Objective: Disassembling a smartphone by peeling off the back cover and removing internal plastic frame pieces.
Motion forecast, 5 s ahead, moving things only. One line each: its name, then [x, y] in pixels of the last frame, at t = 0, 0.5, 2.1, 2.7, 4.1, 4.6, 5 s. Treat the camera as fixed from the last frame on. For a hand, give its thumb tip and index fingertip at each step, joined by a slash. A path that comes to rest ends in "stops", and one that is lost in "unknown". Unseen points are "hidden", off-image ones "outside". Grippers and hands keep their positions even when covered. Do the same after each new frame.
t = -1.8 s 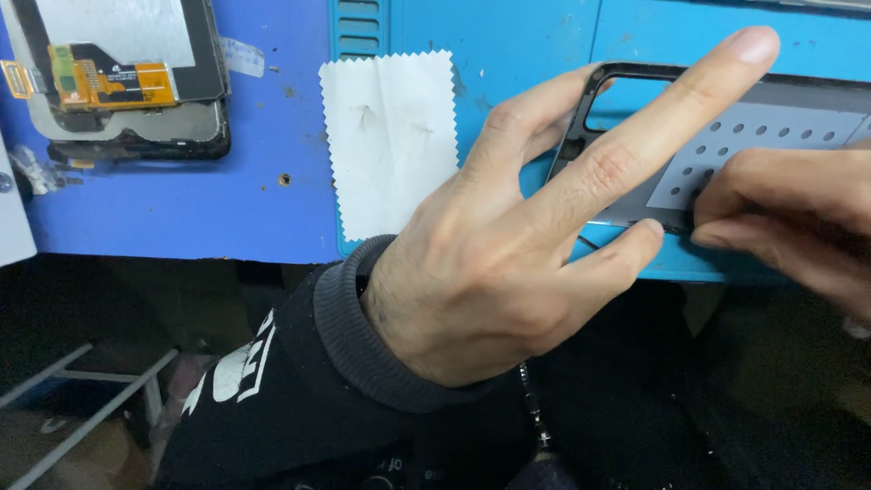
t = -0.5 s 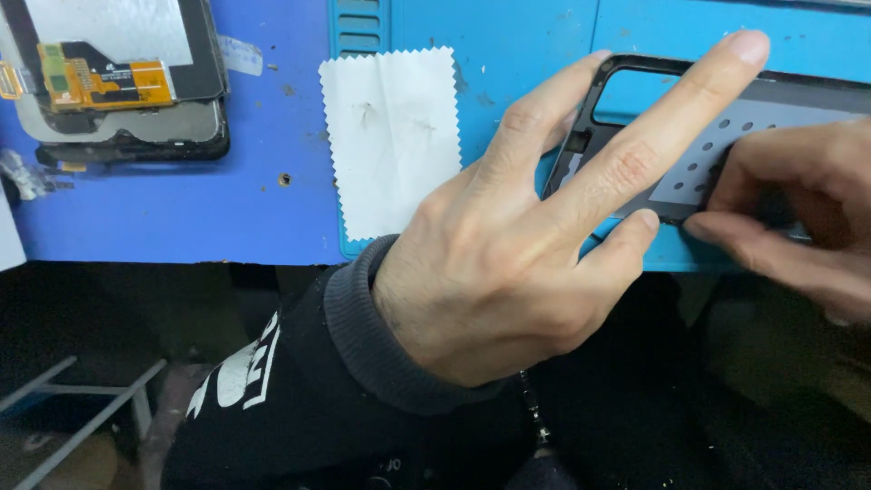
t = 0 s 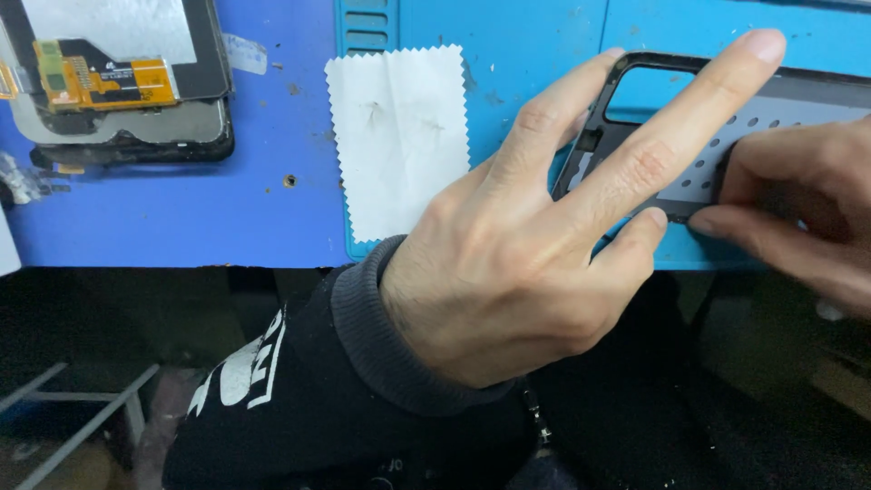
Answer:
phone back cover: [753, 147] [751, 148] [760, 147] [791, 151] [777, 162] [793, 159] [786, 167]
left hand: [415, 157]/[423, 159] [418, 157]/[427, 157] [570, 209]/[639, 203] [600, 217]/[706, 211] [603, 232]/[688, 226] [613, 239]/[696, 229] [614, 245]/[686, 234]
right hand: [703, 234]/[733, 230] [704, 229]/[734, 228] [757, 353]/[737, 273] [736, 280]/[733, 232] [782, 299]/[782, 246] [735, 311]/[742, 235] [777, 301]/[788, 222]

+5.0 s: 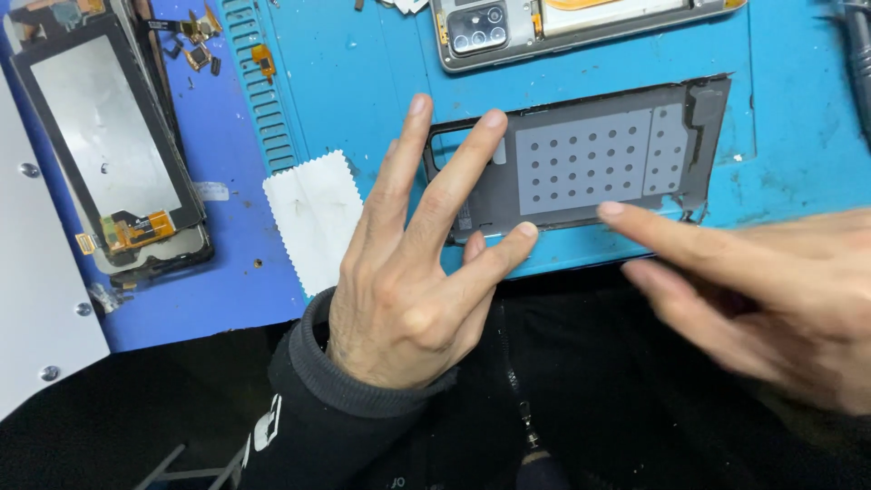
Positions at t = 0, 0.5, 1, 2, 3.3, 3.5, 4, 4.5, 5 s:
phone back cover: [576, 161] [571, 160] [562, 153] [613, 191] [612, 209] [633, 210] [616, 207] [624, 212] [637, 229]
left hand: [481, 250]/[521, 228] [481, 247]/[521, 227] [516, 263]/[513, 229] [525, 240]/[499, 121] [536, 244]/[460, 49] [544, 249]/[459, 40] [553, 229]/[432, 26] [537, 228]/[536, 175] [530, 254]/[524, 224]
right hand: [646, 262]/[619, 197] [604, 277]/[580, 213] [683, 230]/[669, 154] [713, 168]/[729, 129] [691, 197]/[700, 138] [691, 200]/[695, 172] [678, 183]/[672, 90] [696, 190]/[693, 91] [704, 196]/[705, 100]

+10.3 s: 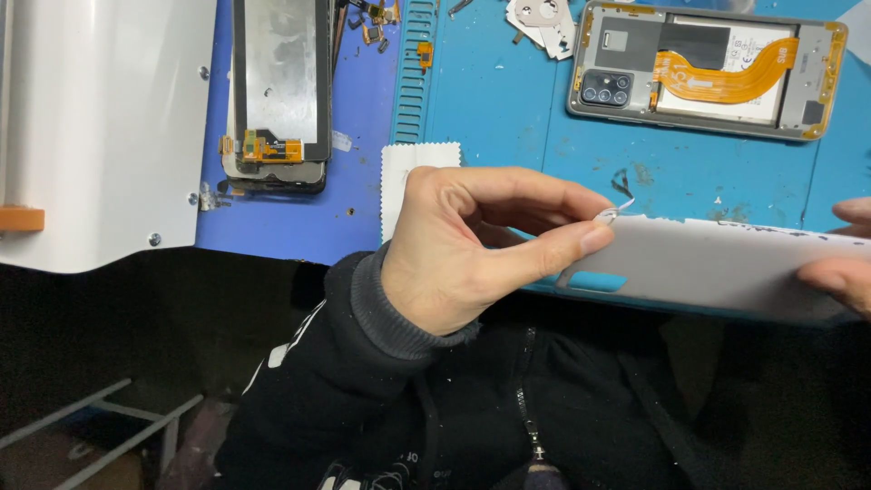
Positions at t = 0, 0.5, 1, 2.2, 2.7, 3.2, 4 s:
phone back cover: [728, 265] [727, 272] [741, 242] [738, 257] [747, 255] [729, 241] [754, 272]
left hand: [592, 239]/[600, 213] [600, 253]/[603, 228] [603, 222]/[601, 172] [594, 233]/[616, 207] [608, 234]/[623, 209] [610, 234]/[623, 204] [631, 243]/[635, 226]

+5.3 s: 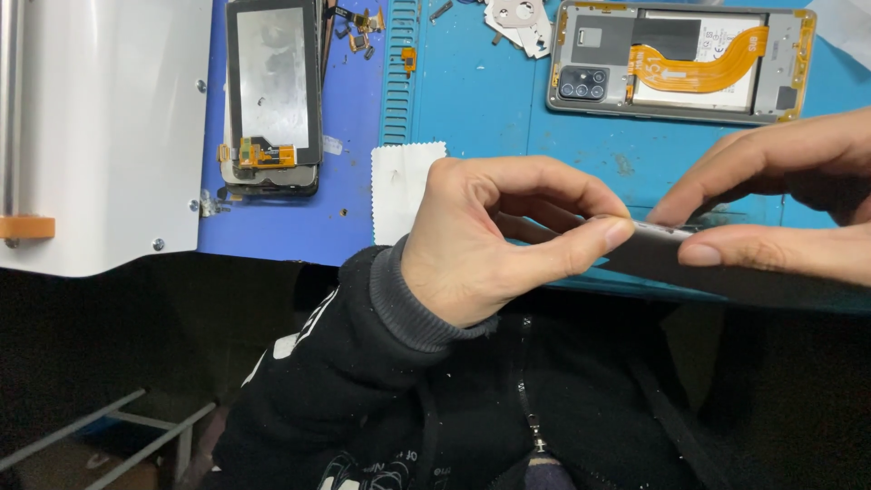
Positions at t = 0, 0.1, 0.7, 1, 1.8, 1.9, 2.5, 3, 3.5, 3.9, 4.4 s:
phone back cover: [728, 276] [727, 277] [729, 276] [725, 276] [717, 266] [714, 267] [707, 260] [715, 265] [717, 268] [713, 266] [722, 268]
left hand: [614, 238]/[613, 219] [613, 239]/[612, 218] [610, 240]/[609, 218] [610, 238]/[607, 215] [581, 220]/[585, 183] [584, 222]/[591, 202] [568, 182]/[599, 192] [595, 212]/[605, 196] [592, 209]/[599, 201] [580, 206]/[582, 191] [622, 217]/[622, 205]
right hand: [698, 255]/[677, 217] [700, 253]/[682, 216] [700, 249]/[682, 214] [696, 247]/[680, 219] [705, 234]/[691, 208] [703, 239]/[686, 213] [705, 222]/[700, 192] [716, 222]/[709, 194] [716, 227]/[711, 198] [718, 230]/[713, 205] [725, 233]/[723, 201]

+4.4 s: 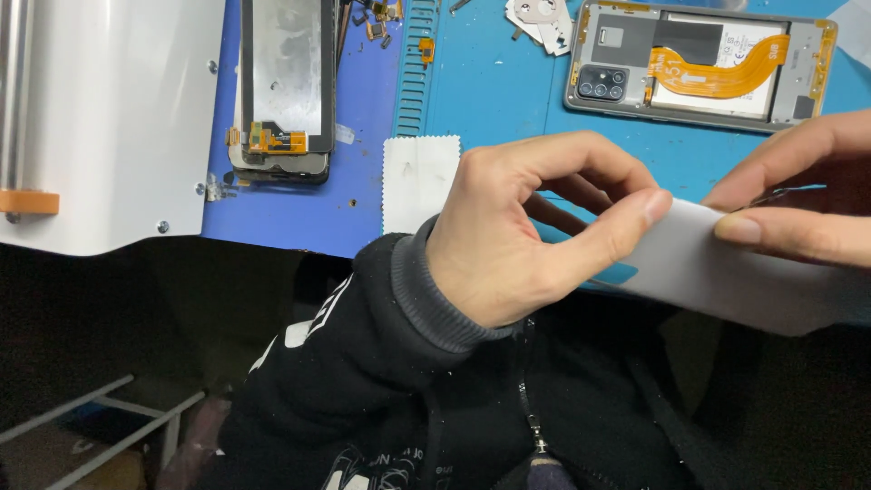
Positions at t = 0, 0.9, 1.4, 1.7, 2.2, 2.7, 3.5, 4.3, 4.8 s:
phone back cover: [740, 271] [728, 269] [732, 267] [736, 268] [755, 267] [759, 271] [766, 268] [745, 198] [730, 196]
left hand: [652, 214]/[651, 202] [687, 222]/[676, 215] [681, 238]/[673, 222] [690, 244]/[690, 221] [693, 253]/[694, 232] [692, 262]/[692, 252] [683, 345]/[734, 317] [614, 294]/[668, 287] [606, 291]/[660, 281]
right hand: [738, 237]/[738, 205] [743, 241]/[726, 204] [781, 238]/[740, 163] [768, 240]/[745, 206] [761, 230]/[761, 212] [764, 221]/[762, 206] [800, 241]/[775, 232] [767, 329]/[761, 229] unknown

